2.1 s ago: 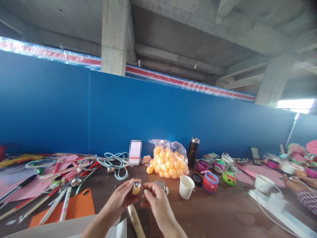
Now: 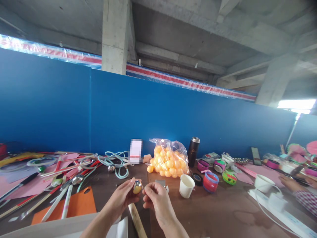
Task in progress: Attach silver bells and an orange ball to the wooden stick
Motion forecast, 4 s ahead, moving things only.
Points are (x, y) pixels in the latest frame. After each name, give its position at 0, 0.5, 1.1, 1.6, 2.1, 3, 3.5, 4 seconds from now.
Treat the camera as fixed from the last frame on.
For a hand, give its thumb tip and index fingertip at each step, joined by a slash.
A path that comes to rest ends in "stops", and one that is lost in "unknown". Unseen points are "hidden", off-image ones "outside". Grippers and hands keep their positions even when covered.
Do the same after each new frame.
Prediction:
left hand: (135, 180)/(141, 180) (137, 181)/(144, 180) (140, 183)/(144, 188) (140, 183)/(142, 190) stops

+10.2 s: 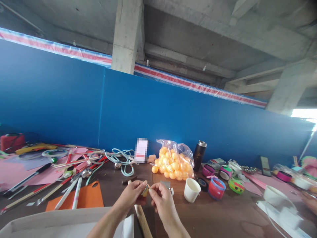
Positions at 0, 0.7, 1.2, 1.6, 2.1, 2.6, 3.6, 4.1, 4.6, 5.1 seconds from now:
orange ball with silver bell: (145, 191) (146, 192) (146, 192) (146, 192) (146, 192) (146, 192) (146, 193) (144, 185) (134, 176) (125, 174)
hammer with wooden handle: (141, 218) (141, 218) (141, 218) (141, 218) (141, 218) (141, 218) (141, 218) (141, 218) (140, 202) (140, 191)
left hand: (147, 180)/(147, 189) (149, 181)/(148, 189) (149, 181)/(148, 189) (149, 181)/(148, 189) (149, 181)/(148, 190) (149, 181)/(151, 190) (149, 183)/(152, 190) (144, 178)/(147, 181) (135, 172)/(134, 172) (124, 169)/(124, 170)

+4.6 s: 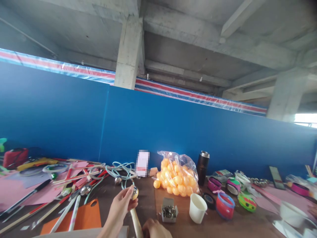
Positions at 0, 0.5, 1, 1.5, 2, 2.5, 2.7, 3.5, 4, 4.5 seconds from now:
orange ball with silver bell: (134, 193) (125, 190) (120, 189) (120, 187) (120, 187) (120, 188) (119, 188) (118, 189) stops
hammer with wooden handle: (141, 224) (141, 210) (135, 211) (137, 207) (141, 204) (137, 208) (136, 210) (139, 207) (137, 211) (137, 212)
left hand: (136, 188)/(134, 188) (125, 185)/(125, 186) (117, 187)/(118, 187) stops

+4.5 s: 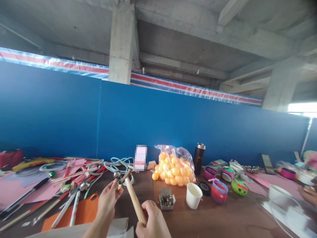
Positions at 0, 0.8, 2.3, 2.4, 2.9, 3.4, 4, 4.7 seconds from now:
orange ball with silver bell: (119, 184) (118, 184) (127, 185) (128, 185) (129, 187) stops
hammer with wooden handle: (136, 202) (137, 199) (138, 216) stops
left hand: (116, 181)/(117, 181) (117, 180)/(117, 181) (127, 180)/(129, 181) (127, 181)/(129, 182) (129, 182)/(129, 183) (130, 182)/(130, 184) (131, 183)/(131, 185) (132, 183)/(132, 185)
right hand: (147, 225)/(143, 216) (148, 224)/(144, 214) (153, 208)/(149, 209) (160, 200)/(156, 201) (169, 198)/(166, 200) (167, 198)/(166, 200) (157, 194)/(157, 197) (154, 196)/(152, 199)

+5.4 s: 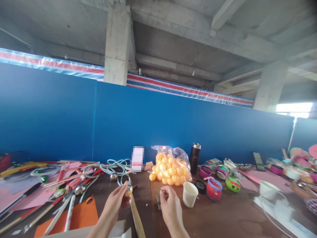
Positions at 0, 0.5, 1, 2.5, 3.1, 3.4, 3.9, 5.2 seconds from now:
orange ball with silver bell: (128, 191) (129, 191) (130, 192) (139, 195) (142, 199) stops
left hand: (130, 184)/(130, 187) (130, 185)/(131, 187) (130, 184)/(131, 189) (139, 188)/(143, 187) (141, 191)/(147, 190) (140, 190)/(146, 189) (140, 189)/(145, 186) (142, 192)/(148, 188)
right hand: (164, 192)/(162, 192) (163, 192)/(162, 192) (152, 197)/(151, 198) (148, 198)/(152, 200) (147, 197)/(152, 200) (147, 198)/(151, 201) (147, 197)/(150, 203) (149, 197)/(148, 198)

